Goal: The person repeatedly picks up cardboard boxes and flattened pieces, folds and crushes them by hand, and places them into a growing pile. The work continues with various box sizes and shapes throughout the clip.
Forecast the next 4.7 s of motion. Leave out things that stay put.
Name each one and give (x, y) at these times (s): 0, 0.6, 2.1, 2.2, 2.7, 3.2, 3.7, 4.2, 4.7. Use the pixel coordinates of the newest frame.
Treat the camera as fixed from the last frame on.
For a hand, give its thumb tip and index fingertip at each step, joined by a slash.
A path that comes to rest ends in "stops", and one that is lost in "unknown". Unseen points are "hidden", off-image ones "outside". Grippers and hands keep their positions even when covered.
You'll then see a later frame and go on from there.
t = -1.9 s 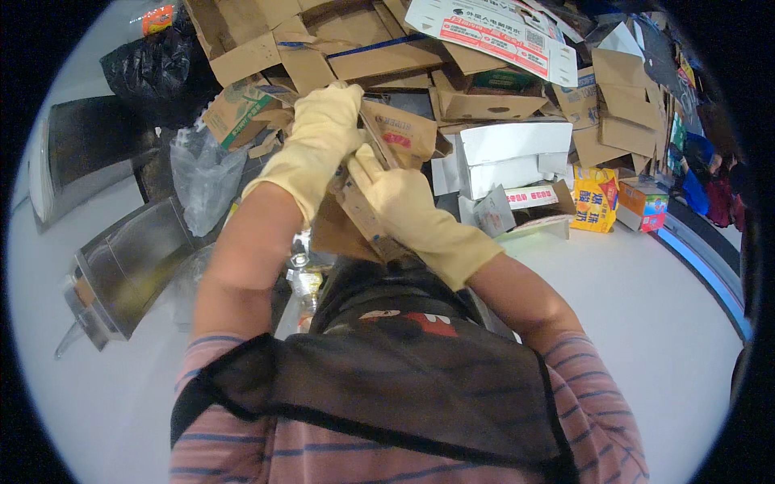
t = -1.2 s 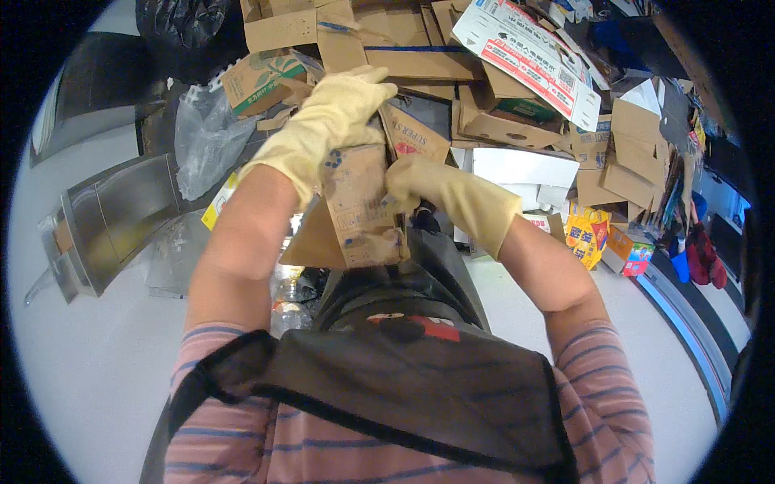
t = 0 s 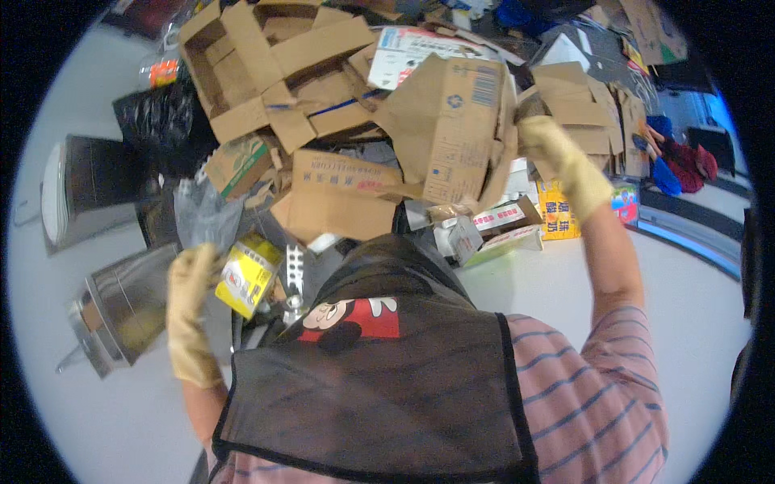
brown cardboard box with blue print: (451, 131) (543, 193) (264, 116) (229, 126) (301, 132) (333, 42) (412, 94) (469, 138) (442, 181)
left hand: (221, 247)/(218, 241) (434, 119)/(416, 83) (150, 108)/(140, 121) (150, 128)/(139, 142) (176, 161)/(159, 190) (274, 192)/(222, 201) (359, 221)/(380, 146) (362, 221)/(354, 216) (394, 244)/(370, 227)
right hand: (519, 132)/(511, 126) (639, 158)/(653, 180) (624, 213)/(610, 212) (596, 226)/(584, 228) (456, 163)/(475, 100) (496, 54)/(506, 21) (484, 35)/(473, 19) (594, 86)/(589, 80) (581, 153)/(571, 147)

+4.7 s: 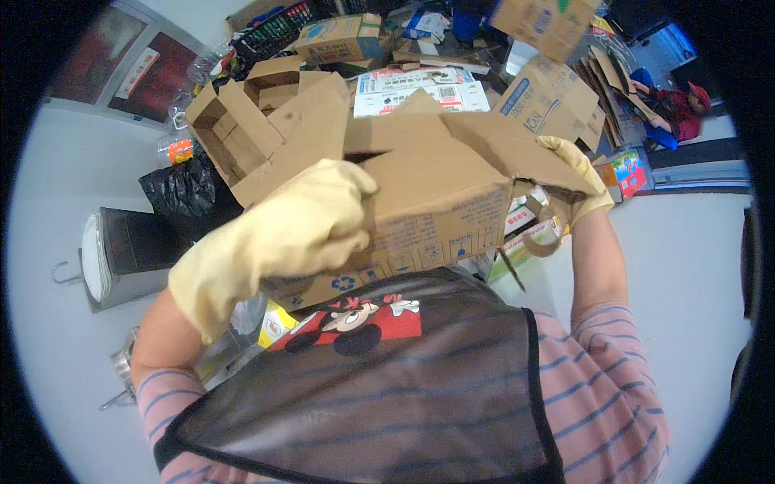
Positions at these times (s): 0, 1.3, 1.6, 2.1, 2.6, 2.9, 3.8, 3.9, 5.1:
brown cardboard box with blue print: (412, 194) (385, 158) (392, 140) (377, 150) (363, 133) (324, 204) (347, 195) (348, 182) (338, 275)
left hand: (362, 245)/(337, 233) (353, 134)/(340, 118) (328, 180)/(319, 162) (263, 205)/(245, 187) (364, 184)/(350, 160) (373, 186)/(361, 158) (256, 233)/(251, 214) (243, 246)/(235, 233) (273, 314)/(280, 274)
right hand: (546, 130)/(538, 129) (423, 189)/(464, 180) (441, 164)/(449, 140) (482, 167)/(522, 175) (311, 258)/(323, 229) (596, 130)/(572, 121) (455, 142)/(452, 137) (445, 155)/(448, 145) (364, 212)/(358, 210)

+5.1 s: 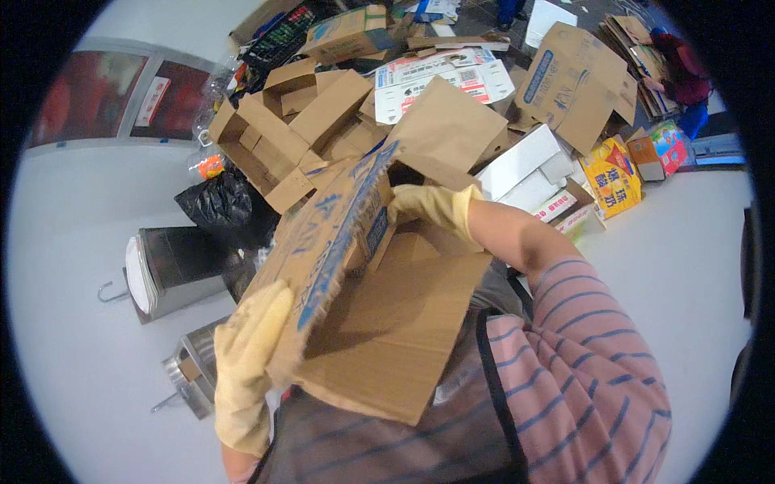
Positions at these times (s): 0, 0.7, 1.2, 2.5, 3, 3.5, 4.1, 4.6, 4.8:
brown cardboard box with blue print: (357, 284) (412, 305) (358, 239) (632, 15) (608, 55) stops
sweet corn carton with blue tape: (390, 223) (390, 223) (390, 223) (390, 223) (390, 223) (390, 223) (358, 214) (323, 113) (412, 97)
left hand: (280, 334)/(280, 299) (309, 355)/(330, 317) (254, 235)/(261, 212) (337, 146)/(335, 130) (371, 255)/(373, 248) (384, 286)/(381, 287) (310, 255)/(322, 251) (316, 184)/(333, 183) (344, 149)/(352, 152)
right hand: (389, 213)/(383, 211) (451, 52)/(463, 13) (481, 203)/(439, 191) unknown

